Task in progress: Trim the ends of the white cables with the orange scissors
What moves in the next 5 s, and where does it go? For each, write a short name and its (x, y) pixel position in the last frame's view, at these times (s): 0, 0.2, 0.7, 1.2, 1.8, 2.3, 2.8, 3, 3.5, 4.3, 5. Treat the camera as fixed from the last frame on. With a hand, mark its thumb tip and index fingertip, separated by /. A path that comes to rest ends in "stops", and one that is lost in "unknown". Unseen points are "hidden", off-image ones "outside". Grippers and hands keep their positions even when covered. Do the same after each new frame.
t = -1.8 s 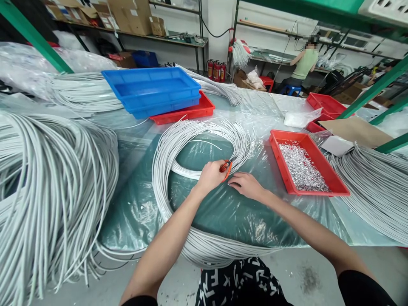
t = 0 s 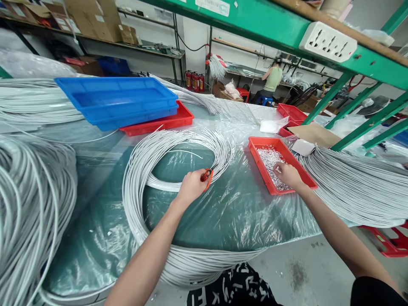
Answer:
right hand: (275, 170)/(274, 170) (264, 168)/(263, 170) (207, 193)/(200, 192) (219, 199)/(207, 196) (230, 197)/(221, 195) (226, 198)/(219, 197) (223, 198)/(217, 192) (223, 202)/(217, 195) (230, 206)/(223, 196) (273, 170)/(266, 176) unknown

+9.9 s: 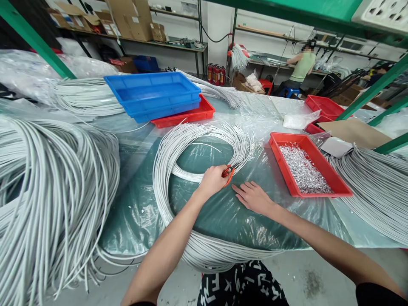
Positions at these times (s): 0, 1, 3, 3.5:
orange-handled scissors: (229, 173) (228, 173) (243, 207) (255, 219)
left hand: (227, 174)/(227, 179) (227, 174)/(228, 179) (253, 211)/(252, 218) (265, 247)/(262, 227)
right hand: (237, 195)/(233, 186) (251, 188)/(248, 195) (277, 256)/(270, 236) (262, 206)/(255, 217)

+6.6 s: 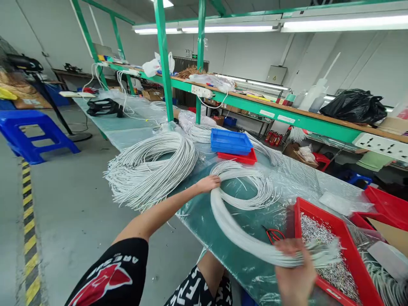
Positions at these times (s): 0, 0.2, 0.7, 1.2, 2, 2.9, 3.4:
orange-handled scissors: (274, 235) (274, 235) (274, 235) (274, 235) (271, 237) (281, 226) (281, 212)
coiled bundle of white cables: (217, 201) (209, 204) (209, 193) (203, 183) (209, 186) stops
left hand: (220, 186)/(222, 188) (209, 190)/(218, 190) (215, 235)/(223, 226) (206, 213)/(214, 210) (247, 222)/(244, 213) (246, 228)/(246, 226) (276, 215)/(275, 215)

